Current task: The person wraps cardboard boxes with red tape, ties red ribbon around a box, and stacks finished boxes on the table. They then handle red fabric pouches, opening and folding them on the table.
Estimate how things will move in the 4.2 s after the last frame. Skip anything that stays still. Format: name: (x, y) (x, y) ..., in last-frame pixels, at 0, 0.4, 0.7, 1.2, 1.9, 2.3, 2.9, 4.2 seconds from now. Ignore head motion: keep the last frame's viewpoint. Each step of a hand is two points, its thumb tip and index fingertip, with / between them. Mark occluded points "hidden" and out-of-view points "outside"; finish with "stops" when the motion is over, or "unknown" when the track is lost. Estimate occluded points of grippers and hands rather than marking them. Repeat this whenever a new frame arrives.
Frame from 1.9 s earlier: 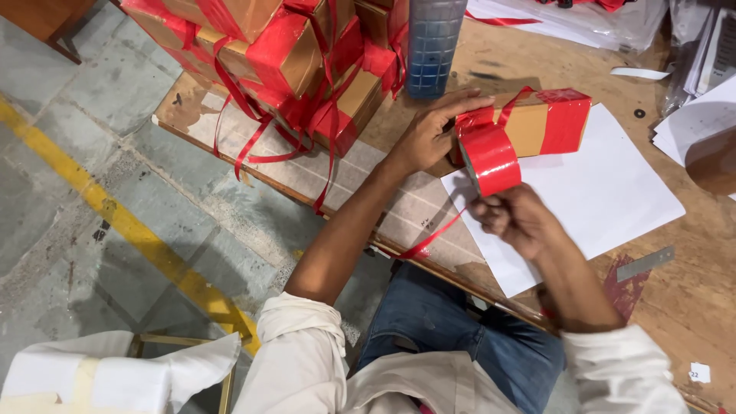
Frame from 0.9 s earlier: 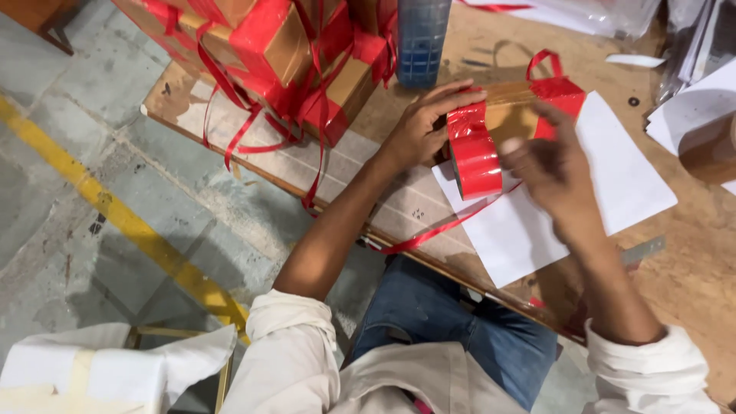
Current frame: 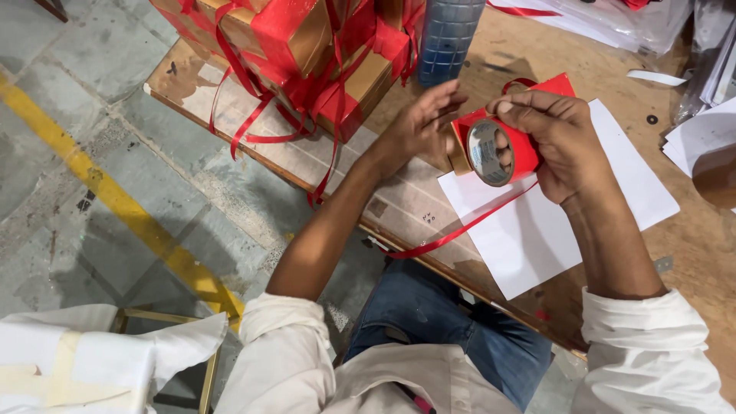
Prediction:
small cardboard box with red tape bands: (512, 115) (508, 113) (512, 115) (510, 108) (468, 120) (472, 105) (491, 97) (479, 109)
red tape roll: (501, 152) (490, 160) (500, 191) (508, 182) (476, 95) (456, 110) (492, 181) (451, 170)
metal cutter blade: (662, 265) (662, 265) (662, 265) hidden hidden hidden hidden (650, 248)
left hand: (456, 147)/(455, 79) (473, 177)/(439, 82) (467, 170)/(444, 80) (473, 158)/(474, 99) (471, 162)/(452, 95) (466, 147)/(439, 114) (460, 152)/(467, 96) (410, 127)/(403, 95)
right hand: (509, 108)/(498, 104) (487, 126)/(476, 126) (493, 157)/(483, 158) (508, 134)/(494, 142) (479, 35)/(466, 52) (449, 62)/(440, 68) (482, 144)/(474, 144) (572, 305)/(610, 254)

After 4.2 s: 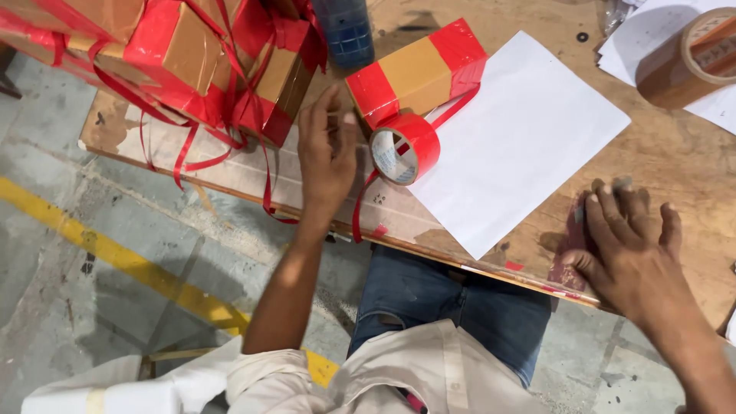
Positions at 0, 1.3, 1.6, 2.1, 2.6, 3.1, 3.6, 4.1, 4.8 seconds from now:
small cardboard box with red tape bands: (416, 78) (408, 81) (396, 80) (384, 76) (378, 79) (383, 82) (402, 89) (443, 74) (475, 70)
red tape roll: (405, 149) (406, 155) (403, 155) (399, 155) (395, 161) (374, 190) (369, 232) (367, 254) (483, 212)
metal cutter blade: (621, 186) (441, 110) (403, 103) (404, 101) (392, 115) (513, 130) hidden hidden hidden
left hand: (351, 116)/(334, 85) (405, 160)/(373, 101) (399, 160)/(368, 98) (398, 159)/(362, 96) (394, 168)/(361, 96) (359, 203)/(318, 126) (355, 253)/(316, 167) (356, 278)/(315, 193) (481, 249)/(445, 144)
right hand: (563, 256)/(591, 196) (465, 117)/(463, 124) (416, 118)/(407, 92) (413, 130)/(385, 113) (424, 121)/(395, 103) (534, 133)/(530, 113) (407, 121)/(393, 52) (412, 119)/(388, 57) (512, 189)/(498, 169)

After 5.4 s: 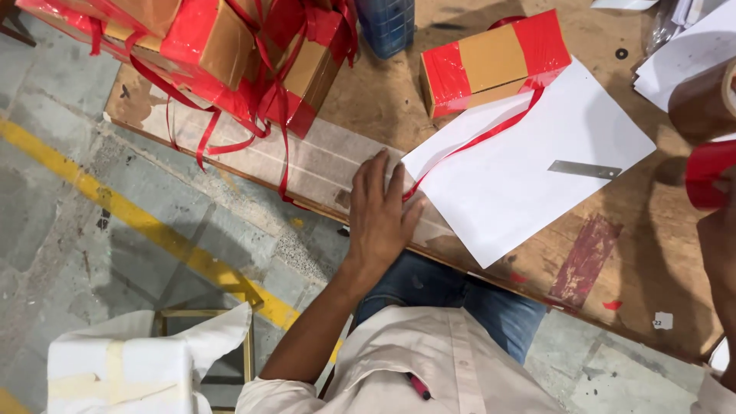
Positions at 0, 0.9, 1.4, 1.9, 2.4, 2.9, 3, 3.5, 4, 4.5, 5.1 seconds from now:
red tape roll: (713, 175) (682, 195) stops
metal cutter blade: (584, 170) (541, 214) (492, 282) (456, 278) (446, 305) (453, 321) (463, 325) (440, 331) (441, 314) (442, 301) (446, 297)
long red ribbon: (466, 147) (447, 217) (415, 287) (448, 337) (465, 382) (470, 385) (465, 387) (469, 386) (482, 359) (479, 342) (480, 339)
left hand: (422, 202)/(401, 167) (407, 286)/(405, 263) (416, 307)/(421, 293) (432, 369)/(431, 354) (434, 383)/(436, 373) (442, 397)/(446, 389) (439, 400)/(444, 394) (431, 405)/(437, 406) (439, 406)/(440, 395) (435, 392)/(440, 388) (446, 384)/(456, 379)
right hand: (706, 207)/(707, 186) (542, 255)/(566, 216) (502, 310)/(508, 285) (468, 314)/(468, 306) (463, 341)/(459, 338) (475, 356)/(471, 352) (473, 357)/(470, 355) (463, 362)/(458, 360) (467, 345)/(465, 343) (470, 332)/(466, 331) (472, 330)/(470, 326)

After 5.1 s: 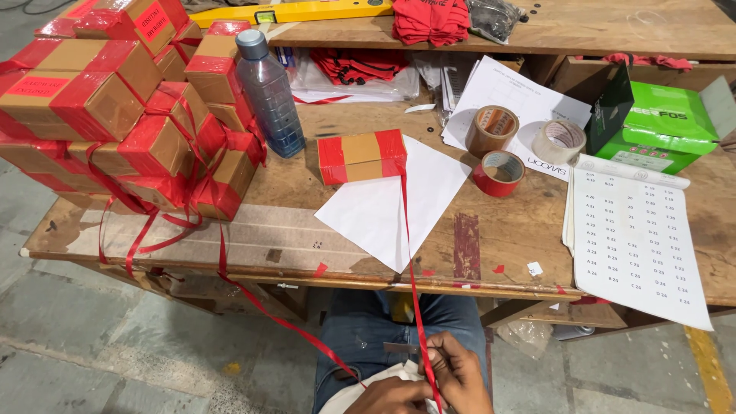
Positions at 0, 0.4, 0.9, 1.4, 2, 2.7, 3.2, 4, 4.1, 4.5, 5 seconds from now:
metal cutter blade: (403, 348) (407, 346) (413, 344) (415, 344) (415, 344) (416, 345) (420, 343) (469, 336) (465, 333) (485, 312) (461, 224)
long red ribbon: (415, 297) (418, 292) (423, 289) (426, 291) (426, 290) (425, 291) (432, 303) (441, 293) (432, 285) (412, 258) (413, 269)
left hand: outside/(431, 408) outside outside/(420, 411) outside/(427, 412) outside/(424, 413) outside outside (443, 406)/(449, 382) (439, 373)/(441, 355) (423, 298)/(425, 285) (405, 239)/(404, 212)
right hand: (428, 350)/(425, 349) (432, 348)/(428, 348) (439, 348)/(435, 349) (440, 349)/(437, 349) (442, 349)/(438, 350) (442, 350)/(438, 350) (446, 349)/(441, 349) (487, 344)/(486, 343) (490, 344)/(488, 343) (504, 321)/(505, 317) (473, 229)/(476, 227)

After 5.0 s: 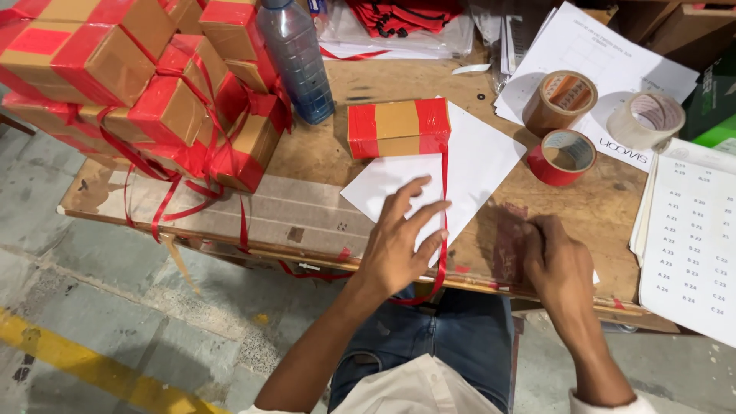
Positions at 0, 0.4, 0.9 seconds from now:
metal cutter blade: (515, 219) (496, 176) (492, 183)
left hand: (445, 236)/(449, 204) (433, 174)/(433, 120) (436, 171)/(432, 132)
right hand: (530, 228)/(534, 224) (509, 195)/(511, 178) (486, 202)/(501, 189)

